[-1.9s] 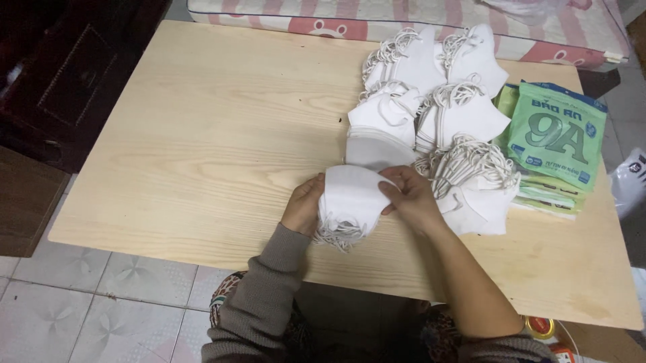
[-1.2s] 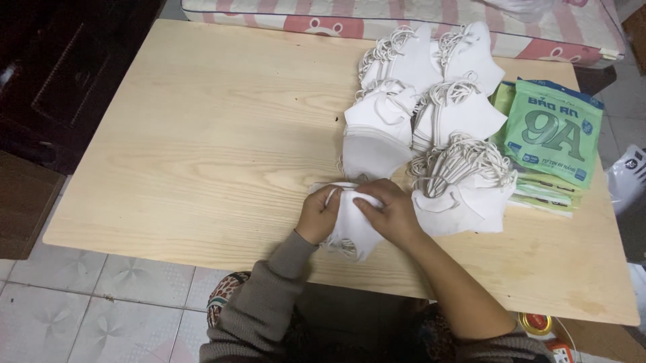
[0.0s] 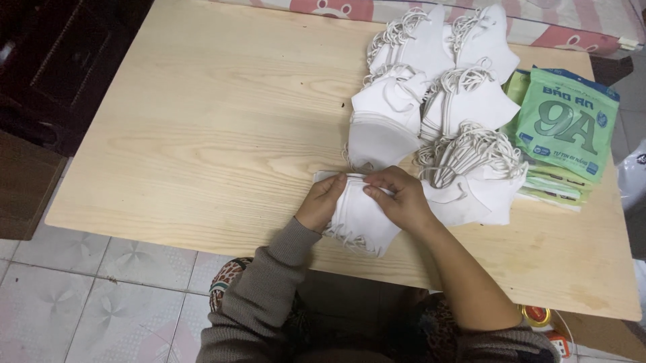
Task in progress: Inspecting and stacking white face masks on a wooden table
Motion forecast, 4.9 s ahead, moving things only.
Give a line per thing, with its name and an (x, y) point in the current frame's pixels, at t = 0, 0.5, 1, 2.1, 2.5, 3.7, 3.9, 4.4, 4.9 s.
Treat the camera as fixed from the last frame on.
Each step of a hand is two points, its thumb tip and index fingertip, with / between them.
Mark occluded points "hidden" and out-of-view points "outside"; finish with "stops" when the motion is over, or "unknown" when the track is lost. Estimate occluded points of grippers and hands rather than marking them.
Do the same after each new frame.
stack of white face masks: (361, 214) (362, 216) (362, 212) (344, 191) (350, 202) (355, 203) (352, 205) (353, 203) (344, 202)
white face mask: hidden hidden (378, 143) (378, 143) (401, 145) (359, 196) (358, 199) (357, 196) (373, 187)
left hand: (344, 171)/(359, 184) (350, 173)/(363, 188) (348, 173)/(361, 185) (325, 169)/(331, 161) (342, 183)/(344, 175) (332, 161)/(342, 169) (334, 167)/(341, 173) (332, 160)/(345, 173) (325, 161)/(337, 174)
right hand: (365, 187)/(364, 178) (368, 186)/(368, 184) (375, 176)/(377, 174) (403, 154)/(407, 142) (429, 151)/(439, 140) (386, 189)/(389, 184) (384, 190)/(388, 184) (386, 189)/(388, 182) (405, 181)/(406, 175)

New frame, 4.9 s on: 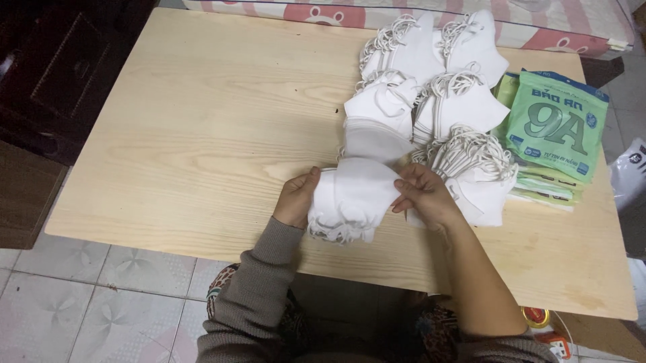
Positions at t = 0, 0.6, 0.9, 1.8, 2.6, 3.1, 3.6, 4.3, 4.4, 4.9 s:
white face mask: (365, 192) (374, 210) (420, 193) (352, 200) hidden hidden hidden hidden hidden hidden
white face mask: hidden hidden hidden hidden hidden hidden (370, 146) (372, 145) (377, 152) (370, 186)
left hand: (318, 166)/(329, 179) (309, 165)/(320, 178) (312, 170)/(321, 184) (329, 172)/(334, 177) (329, 182)/(331, 179) (318, 175)/(326, 170) (315, 168)/(318, 165) (304, 162)/(309, 157) (298, 160)/(303, 152) (311, 166)/(318, 157)
right hand: (397, 185)/(398, 179) (397, 188)/(397, 180) (442, 172)/(440, 158) (375, 187)/(370, 183) (371, 186)/(370, 179) (390, 163)/(408, 130) (397, 161)/(405, 148) (389, 159)/(395, 155) (397, 153)/(406, 148) (395, 166)/(403, 155)

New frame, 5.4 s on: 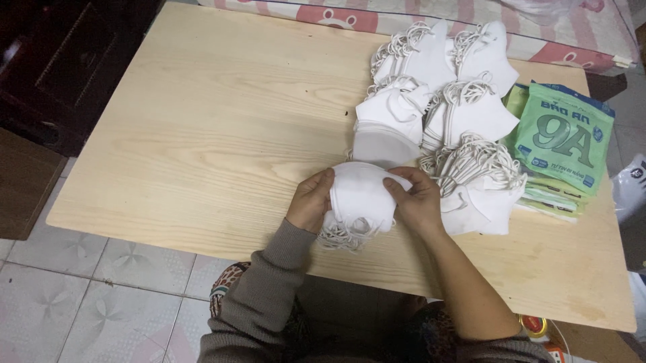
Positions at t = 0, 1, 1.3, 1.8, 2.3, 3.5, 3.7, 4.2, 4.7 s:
stack of white face masks: (353, 207) (356, 206) (350, 202) (337, 195) (334, 202) (343, 195) (345, 196) (344, 196) (353, 202)
white face mask: hidden hidden (380, 146) (375, 161) (373, 181) hidden hidden hidden hidden
white face mask: hidden hidden hidden hidden hidden (379, 145) (379, 145) (386, 152) (430, 164)
left hand: (330, 170)/(343, 171) (343, 175)/(350, 172) (328, 172)/(336, 168) (301, 158)/(306, 150) (317, 163)/(326, 155) (315, 161)/(320, 152) (316, 163)/(320, 154) (316, 164)/(323, 156) (332, 172)/(338, 166)
right hand: (388, 180)/(393, 171) (387, 182)/(391, 179) (398, 167)/(405, 157) (394, 163)/(401, 156) (407, 164)/(408, 158) (394, 167)/(403, 144) (396, 165)/(403, 151) (413, 147)/(416, 146) (459, 148)/(463, 146)

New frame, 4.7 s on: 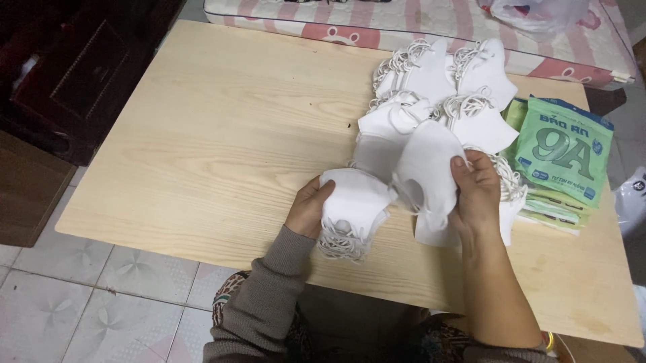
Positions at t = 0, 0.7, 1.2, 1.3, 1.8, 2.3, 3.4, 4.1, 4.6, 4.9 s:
white face mask: (428, 173) (367, 205) (365, 207) (373, 214) (393, 202) (367, 206) hidden hidden hidden hidden
white face mask: hidden hidden hidden hidden hidden (384, 158) (377, 162) (398, 164) (365, 213) hidden
left hand: (333, 180)/(339, 175) (333, 178)/(342, 173) (334, 179)/(341, 176) (323, 174)/(333, 172) (330, 176)/(340, 171) (338, 177)/(351, 177) (318, 175)/(316, 163) (329, 174)/(337, 173) (336, 184)/(341, 181) (341, 190)/(344, 194)
right hand: (456, 158)/(461, 156) (385, 188)/(388, 185) (370, 196)/(378, 183) (375, 204)/(383, 187) (413, 178)/(414, 170) (375, 192)/(383, 184) (397, 175)/(403, 163) (441, 164)/(439, 156) (398, 177)/(403, 168) (397, 175)/(414, 153)

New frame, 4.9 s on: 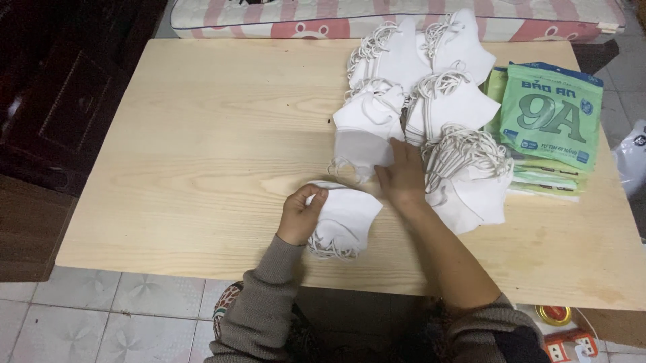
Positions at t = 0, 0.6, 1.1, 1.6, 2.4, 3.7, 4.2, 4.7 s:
stack of white face masks: (341, 219) (339, 214) (337, 234) (333, 219) (367, 163) stops
small bunch of white face masks: (361, 153) (374, 146) (347, 195) (283, 166) (312, 188) (355, 214) (341, 214) (354, 222)
white face mask: hidden hidden hidden hidden hidden (367, 178) (366, 211) (358, 219)
left hand: (323, 188)/(327, 192) (319, 184)/(323, 185) (303, 183)/(307, 164) (250, 173)/(240, 155) (283, 178)/(275, 160) (335, 204)/(345, 194) (329, 185)/(340, 190) (339, 201)/(342, 192)
right hand: (380, 165)/(394, 140) (410, 141)/(414, 135) (370, 177)/(370, 171) (340, 201)/(355, 185) (378, 170)/(395, 131) (387, 172)/(393, 167) (372, 202)/(378, 184) (380, 180)/(390, 158)

